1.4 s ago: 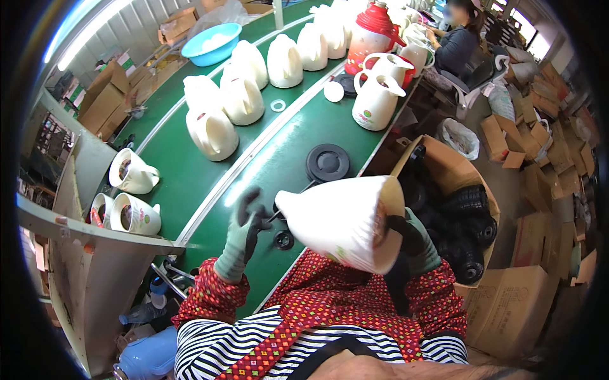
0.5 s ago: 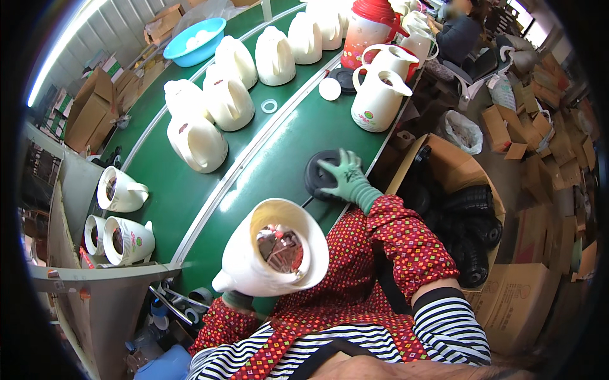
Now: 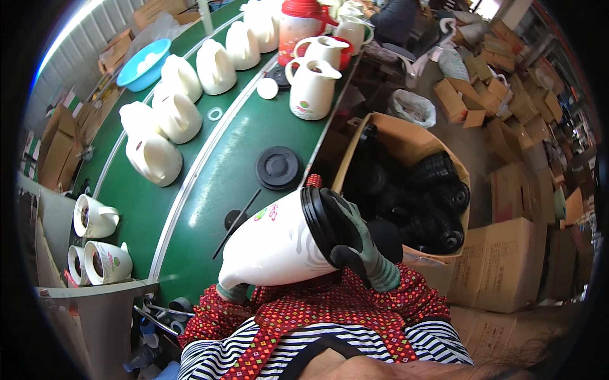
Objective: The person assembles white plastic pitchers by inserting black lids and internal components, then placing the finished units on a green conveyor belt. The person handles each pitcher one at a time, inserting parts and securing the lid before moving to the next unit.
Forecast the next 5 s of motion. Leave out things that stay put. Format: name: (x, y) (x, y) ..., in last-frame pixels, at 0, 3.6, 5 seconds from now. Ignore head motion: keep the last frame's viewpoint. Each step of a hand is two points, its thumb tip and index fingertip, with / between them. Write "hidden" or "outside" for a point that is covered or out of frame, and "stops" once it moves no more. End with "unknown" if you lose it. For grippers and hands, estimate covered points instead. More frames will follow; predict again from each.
white plastic pitcher: (274, 242) (328, 266) (325, 261)
round black lid: (324, 226) (382, 252) (386, 251)
right hand: (328, 255)/(327, 194) (381, 263)/(376, 207) (372, 235)/(356, 220)

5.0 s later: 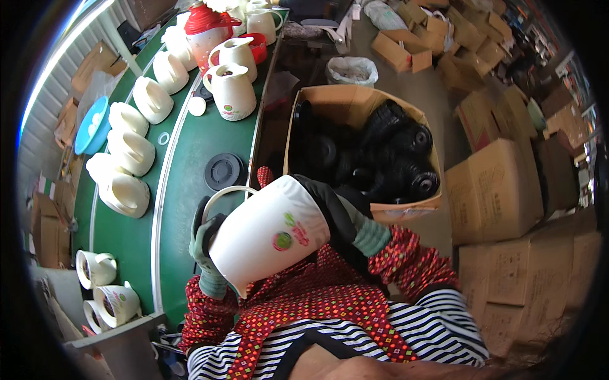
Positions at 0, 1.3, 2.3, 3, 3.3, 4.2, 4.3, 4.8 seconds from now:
white plastic pitcher: (269, 233) (274, 242) (267, 234) (258, 261) (264, 257) (314, 225) (317, 234) (295, 227)
round black lid: (319, 204) (332, 229) (323, 213) hidden hidden hidden (344, 197) (296, 215)
metal socket tool with T-handle: (203, 238) (203, 238) (203, 238) (203, 238) (203, 238) (203, 238) (203, 238) (219, 218)
left hand: (232, 231)/(220, 220) (240, 240)/(238, 220) (244, 241)/(239, 222) (246, 245)/(231, 199) (271, 290)/(269, 246) (260, 279)/(229, 243) (226, 263)/(196, 232) (210, 240)/(206, 218)
right hand: (302, 194)/(283, 186) (328, 209)/(297, 194) (321, 235)/(305, 185) (298, 273)/(266, 236) (305, 274)/(280, 247) (351, 187)/(346, 186) (332, 195)/(336, 190) (310, 219)/(295, 205)

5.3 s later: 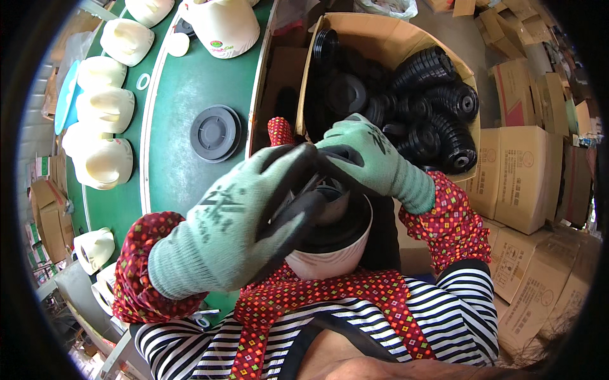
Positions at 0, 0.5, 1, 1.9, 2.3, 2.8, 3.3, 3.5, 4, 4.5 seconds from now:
white plastic pitcher: (326, 260) (329, 267) (309, 263) (182, 222) (91, 189) (88, 173) stops
white plastic pitcher: (94, 249) (94, 249) (94, 249) (94, 249) (94, 249) (86, 241) (75, 244) (87, 262) (224, 254) (200, 261)
round black lid: (335, 226) (330, 242) (293, 229) hidden hidden hidden hidden hidden hidden hidden
metal socket tool with T-handle: (326, 198) (327, 211) (305, 193) (222, 202) (199, 204) stops
left hand: (298, 207)/(311, 151) (302, 181)/(302, 146) (276, 151)/(279, 139) (204, 281)/(188, 254) (99, 195)/(104, 199) (93, 221)/(81, 232) (91, 238)/(85, 239) (117, 260)/(104, 254) (195, 254)/(187, 229) (190, 253)/(200, 229)
right hand: (316, 165)/(315, 158) (338, 190)/(331, 166) (320, 234)/(317, 174) (218, 155)/(209, 164) (231, 180)/(228, 175) (281, 167)/(276, 167) (176, 218)/(178, 190) (114, 226)/(138, 189) (255, 242)/(235, 204) (206, 153)/(204, 107)

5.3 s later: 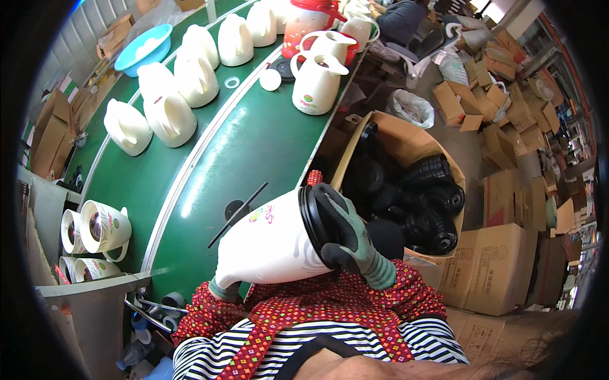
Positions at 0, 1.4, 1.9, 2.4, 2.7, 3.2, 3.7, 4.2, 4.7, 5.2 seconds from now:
white plastic pitcher: (269, 242) (334, 247) (314, 279) (331, 252) (330, 258) (329, 254) (336, 251) (349, 246) (352, 279) (369, 258)
round black lid: (320, 226) (375, 246) (374, 278) hidden hidden hidden hidden hidden (353, 240) (369, 232)
metal socket tool with T-handle: (237, 213) (237, 213) (237, 213) (237, 213) (237, 213) (237, 213) (237, 213) (237, 213) (240, 220) (356, 205)
left hand: (266, 232)/(270, 215) (284, 217)/(283, 191) (312, 267)/(320, 246) (299, 235)/(302, 202) (296, 232)/(308, 188) (312, 293)/(334, 249) (323, 287)/(341, 252) (326, 296)/(317, 249) (230, 237)/(226, 203) (337, 222)/(342, 185)
right hand: (321, 253)/(320, 192) (364, 226)/(351, 201) (359, 321)/(360, 270) (349, 236)/(344, 220) (348, 274)/(351, 228) (353, 285)/(336, 256) (353, 281)/(336, 253) (380, 227)/(380, 219) (338, 235)/(347, 231) (359, 199)/(359, 188)

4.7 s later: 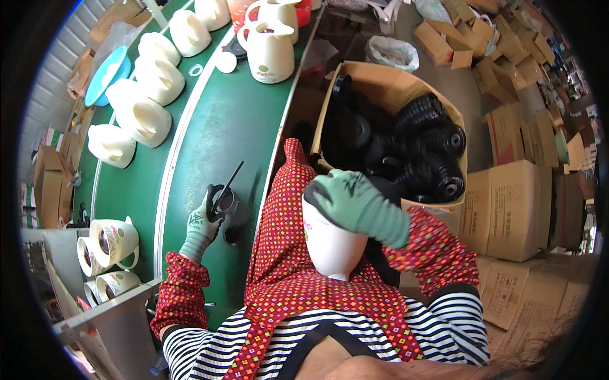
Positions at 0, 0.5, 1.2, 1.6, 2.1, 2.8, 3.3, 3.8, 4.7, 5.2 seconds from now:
white plastic pitcher: (333, 239) (339, 215) (346, 221) (371, 219) (364, 230) (333, 224) (316, 174) (132, 174) hidden hidden
round black lid: (328, 198) (338, 186) (344, 198) (365, 199) (364, 208) (328, 195) hidden hidden hidden hidden
metal socket tool with T-handle: (226, 200) (316, 161) (341, 178) (352, 157) (357, 183) (304, 175) (241, 182) (232, 187) stops
left hand: (222, 219)/(211, 188) (299, 181)/(302, 141) (316, 165)/(320, 154) (349, 198)/(363, 163) (357, 194)/(359, 142) (282, 160)/(273, 170) (239, 212)/(213, 179) (131, 207)/(127, 199) (407, 119)/(419, 94) (416, 116)/(431, 101)
right hand: (312, 195)/(324, 189) (322, 152)/(323, 141) (352, 163)/(350, 149) (341, 156)/(328, 148) (349, 171)/(339, 155) (348, 237)/(343, 174) (362, 119)/(356, 127) (243, 182)/(243, 160) (425, 137)/(423, 136) (418, 128)/(414, 124)

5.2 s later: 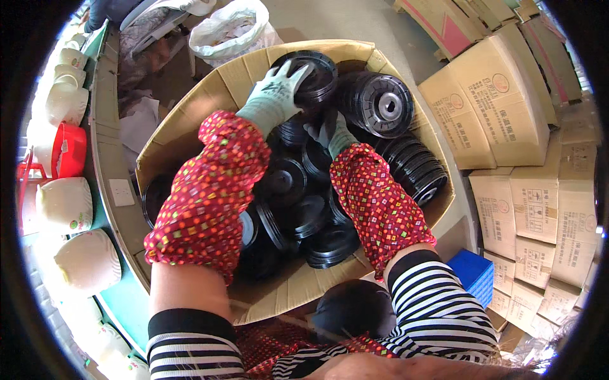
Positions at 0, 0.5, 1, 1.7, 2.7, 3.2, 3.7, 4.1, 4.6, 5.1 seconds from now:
stack of black lids: (304, 95) (305, 98) (254, 123) (106, 317) (119, 350) (147, 351) (148, 359) stops
left hand: (299, 109)/(307, 65) (242, 145)/(214, 102) (236, 155)/(199, 122) (139, 330)/(132, 307) (110, 359)/(103, 338) (142, 361)/(137, 348) outside outside outside outside
right hand: (323, 104)/(314, 102) (307, 91)/(313, 98) (287, 100)/(288, 105) (114, 331)/(80, 314) (94, 333)/(92, 311) (133, 333)/(136, 310) (151, 376)/(141, 354) outside outside (166, 366)/(134, 338)

